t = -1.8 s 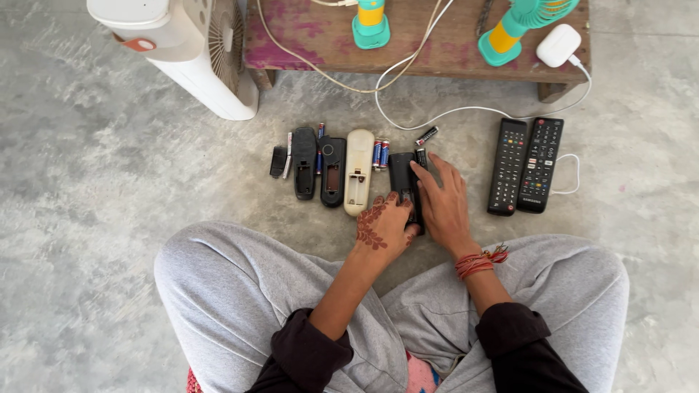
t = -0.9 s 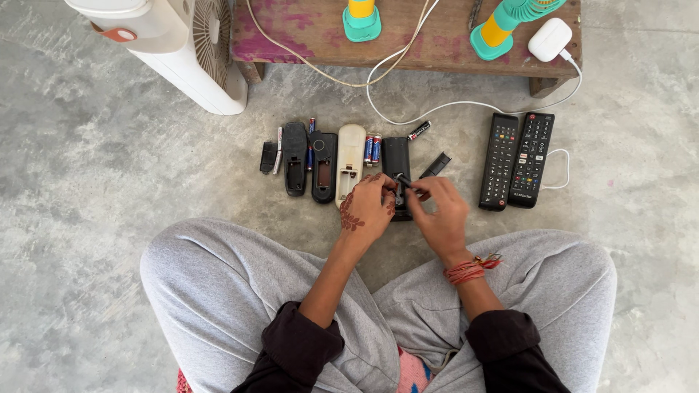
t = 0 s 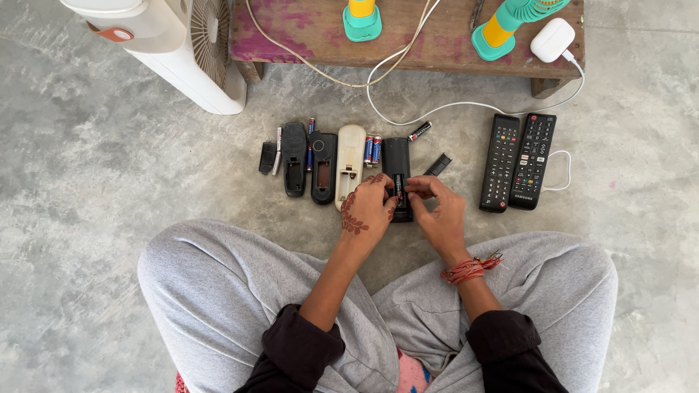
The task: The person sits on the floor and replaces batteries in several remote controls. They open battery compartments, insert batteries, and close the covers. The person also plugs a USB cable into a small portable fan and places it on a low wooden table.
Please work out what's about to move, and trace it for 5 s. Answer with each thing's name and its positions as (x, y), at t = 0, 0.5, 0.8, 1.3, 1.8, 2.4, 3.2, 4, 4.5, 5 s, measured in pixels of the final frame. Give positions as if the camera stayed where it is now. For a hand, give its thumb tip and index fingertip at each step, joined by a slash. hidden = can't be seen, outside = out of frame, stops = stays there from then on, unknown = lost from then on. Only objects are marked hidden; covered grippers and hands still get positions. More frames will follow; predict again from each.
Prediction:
black remote with pale buttons: (398, 178) (400, 177) (399, 176) (400, 178) (399, 179) (400, 178) (400, 179) (399, 180) (405, 181) (397, 156)
black battery: (419, 130) (419, 130) (419, 130) (425, 128) (415, 164) (402, 186) (400, 195) (400, 190) (401, 178) (402, 165)
left hand: (395, 201)/(390, 187) (398, 192)/(395, 161) (399, 190)/(393, 159) (394, 181)/(392, 158) (389, 184)/(393, 160) (393, 188)/(398, 169) (390, 205)/(394, 185) (400, 192)/(378, 184) (413, 191)/(392, 191) (406, 174)/(383, 154)
right hand: (412, 194)/(410, 179) (428, 183)/(425, 163) (430, 164)/(424, 138) (418, 153)/(419, 142) (425, 170)/(429, 165) (401, 205)/(404, 193) (403, 198)/(414, 176) (435, 181)/(433, 165) (435, 179)/(452, 150) (439, 173)/(441, 154)

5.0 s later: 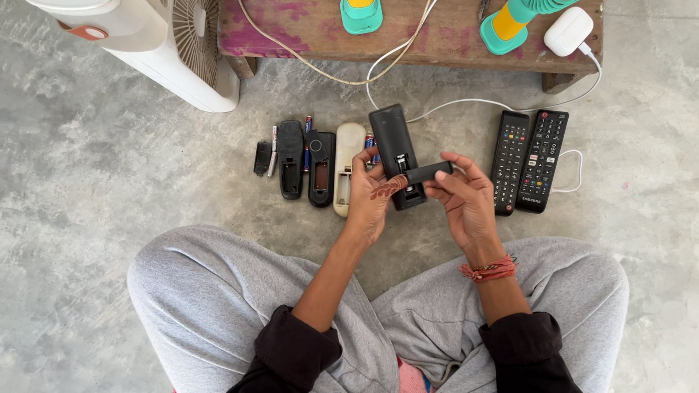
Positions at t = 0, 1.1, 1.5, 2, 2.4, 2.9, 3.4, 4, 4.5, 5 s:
black remote with pale buttons: (396, 156) (383, 163) (381, 163) (382, 164) (386, 168) (389, 170) (401, 165) (493, 152) (482, 156) (482, 156)
black battery cover: (429, 172) (406, 171) (402, 171) (400, 174) (400, 184) (400, 189) (409, 189) hidden hidden hidden
cream remote: (348, 168) (348, 168) (348, 168) (348, 168) (348, 168) (348, 168) (348, 168) (348, 168) (356, 176) (355, 192)
left hand: (405, 176)/(382, 154) (364, 154)/(379, 142) (358, 153)/(382, 144) (350, 153)/(383, 144) (372, 156)/(387, 150) (408, 176)/(391, 152) (404, 173)/(396, 148) (372, 185)/(350, 157) (375, 194)/(341, 160) (378, 186)/(340, 167)
right hand: (441, 175)/(443, 155) (421, 185)/(423, 170) (419, 186)/(420, 172) (408, 194)/(414, 180) (401, 204)/(412, 180) (406, 195)/(411, 162) (406, 198)/(407, 176) (479, 182)/(485, 170) (406, 213)/(401, 190) (380, 191)/(388, 136)

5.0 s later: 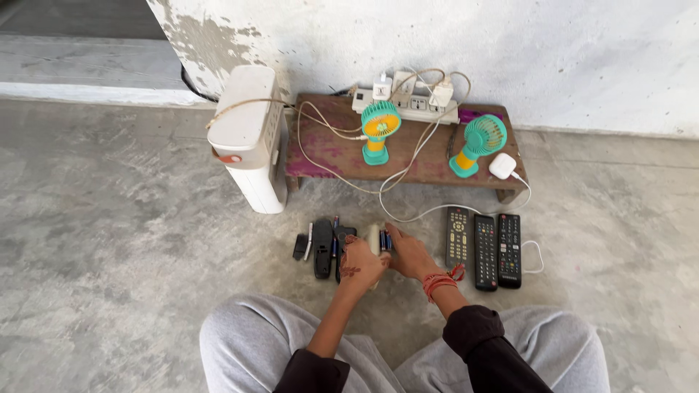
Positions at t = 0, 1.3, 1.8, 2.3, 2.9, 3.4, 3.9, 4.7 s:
cream remote: (374, 251) (347, 223) (342, 221) (348, 226) (352, 229) (359, 226) stops
blue AA battery: (389, 240) (386, 236) (390, 236) (401, 232) (405, 233) (374, 237) (367, 237) (363, 244)
left hand: (385, 257)/(355, 245) (359, 227)/(357, 219) (341, 220)/(361, 203) (334, 212)/(368, 207) (335, 215)/(372, 213) (343, 214)/(374, 206) (357, 212)/(386, 212) (363, 227)/(373, 218)
right hand: (386, 264)/(389, 223) (383, 247)/(393, 231) (385, 247)/(400, 240) (412, 236)/(397, 238) (413, 238)/(414, 225) (384, 246)/(380, 231) (374, 235)/(382, 230) (382, 243)/(380, 226)

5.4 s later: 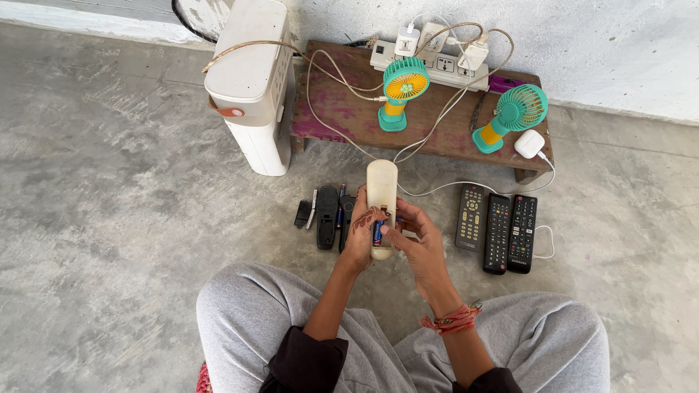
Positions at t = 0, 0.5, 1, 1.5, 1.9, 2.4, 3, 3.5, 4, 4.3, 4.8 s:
cream remote: (381, 210) (383, 211) (387, 210) (370, 205) (378, 214) (374, 209) (366, 210) (377, 219) (383, 227) (385, 222) (370, 202)
blue AA battery: (395, 214) (395, 214) (395, 214) (395, 214) (396, 212) (405, 210) (379, 225) (383, 236) (387, 244) (390, 241) (384, 216)
left hand: (383, 211)/(383, 186) (378, 209)/(382, 182) (380, 205)/(384, 182) (366, 193)/(375, 182) (366, 192)/(377, 188) (374, 199)/(370, 188) (364, 195)/(362, 185) (379, 205)/(376, 194) (385, 209)/(382, 199) (386, 210)/(383, 198) (387, 219)/(355, 181)
right hand: (382, 230)/(391, 204) (382, 234)/(392, 206) (386, 228)/(390, 207) (420, 218)/(421, 209) (395, 232)/(394, 218) (411, 219)/(408, 209) (384, 244)/(381, 231) (383, 254)/(396, 232) (392, 247)/(394, 234) (404, 225)/(404, 218) (397, 230)/(400, 220)

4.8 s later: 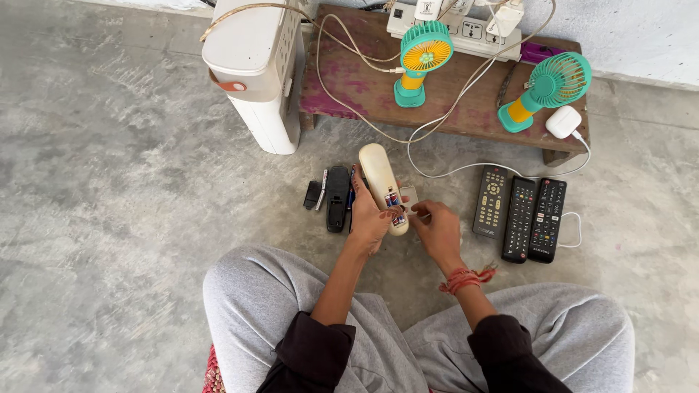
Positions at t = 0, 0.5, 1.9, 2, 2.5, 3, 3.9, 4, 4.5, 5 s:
cream remote: (383, 189) (381, 186) (396, 197) (393, 197) (394, 198) (413, 218) (410, 217) (409, 216) (408, 213) (402, 210)
blue AA battery: (392, 207) (392, 208) hidden hidden (397, 221) (405, 240) hidden hidden hidden hidden
blue AA battery: (399, 205) (398, 206) hidden hidden (405, 225) (413, 241) hidden hidden hidden hidden
cream battery cover: (410, 198) (427, 205) (409, 224) (404, 224) (422, 218) (422, 214) (410, 234) (409, 234) (407, 237) (402, 238)
left hand: (402, 208)/(367, 165) (404, 201)/(386, 174) (408, 208)/(396, 182) (402, 197)/(395, 183) (386, 183)/(397, 184) (400, 191)/(425, 200) (404, 191)/(416, 196) (404, 190)/(413, 193) (400, 189)/(404, 189) (400, 189)/(399, 186)
right hand: (412, 218)/(415, 207) (435, 209)/(433, 209) (408, 238)/(416, 224) (409, 238)/(414, 228) (431, 224)/(433, 209) (430, 213)/(423, 191) (421, 225)/(407, 210) (419, 226)/(406, 210) (418, 232)/(406, 216) (419, 239)/(405, 218)

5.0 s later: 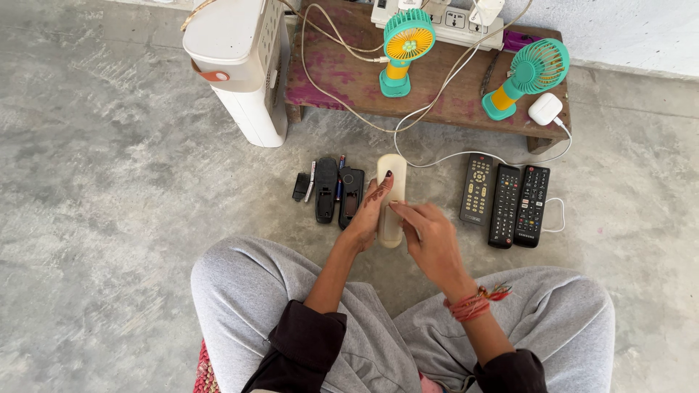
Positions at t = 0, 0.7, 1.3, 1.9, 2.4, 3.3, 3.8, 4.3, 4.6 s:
cream remote: (391, 200) (399, 196) (402, 196) (405, 198) (408, 206) (442, 189) (448, 186) stops
cream battery cover: (390, 223) (403, 222) (405, 223) (405, 226) (400, 233) hidden hidden hidden hidden
left hand: (388, 178)/(389, 177) (408, 194)/(404, 180) (413, 202)/(406, 179) (413, 201)/(415, 181) (409, 200)/(418, 180) (366, 176)/(369, 165) (367, 177)/(373, 167) stops
right hand: (407, 225)/(393, 204) (404, 225)/(418, 201) (404, 228)/(415, 207) (424, 217)/(412, 219) (423, 224)/(406, 214) (423, 215)/(459, 204) (428, 202)/(460, 196) (427, 199)/(458, 191) (451, 195)/(462, 194)

